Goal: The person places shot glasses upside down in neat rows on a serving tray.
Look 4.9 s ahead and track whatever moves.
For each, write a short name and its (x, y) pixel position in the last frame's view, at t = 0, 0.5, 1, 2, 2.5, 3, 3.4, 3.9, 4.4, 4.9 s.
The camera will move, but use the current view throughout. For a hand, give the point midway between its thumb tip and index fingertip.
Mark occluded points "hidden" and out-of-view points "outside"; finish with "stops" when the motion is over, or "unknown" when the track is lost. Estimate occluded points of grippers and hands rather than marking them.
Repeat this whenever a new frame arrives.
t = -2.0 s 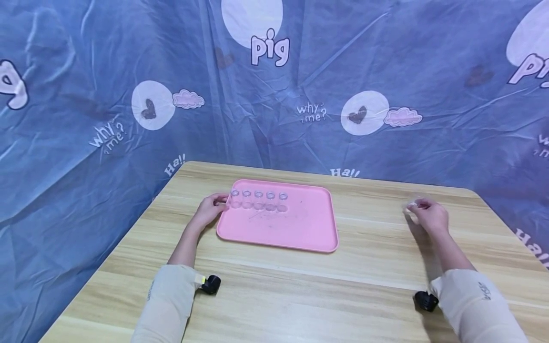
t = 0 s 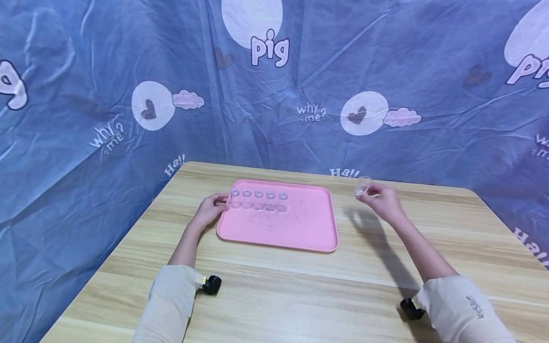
clear shot glass: (363, 188) (348, 188) (332, 190) (312, 193) (308, 194) (312, 194) (310, 195) (308, 199) (304, 202) (298, 202)
right hand: (368, 196) (353, 196) (337, 197) (317, 200) (317, 202) (323, 200) (322, 199) (321, 196) (311, 194) (303, 197)

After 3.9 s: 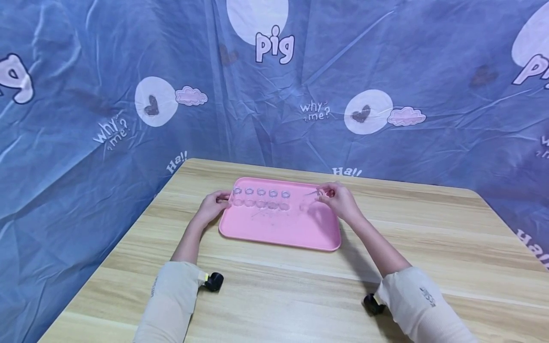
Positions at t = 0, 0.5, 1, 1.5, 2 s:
clear shot glass: (311, 198) (307, 201) (301, 201) stops
right hand: (324, 194) (314, 193) (306, 196) (302, 197) (301, 197)

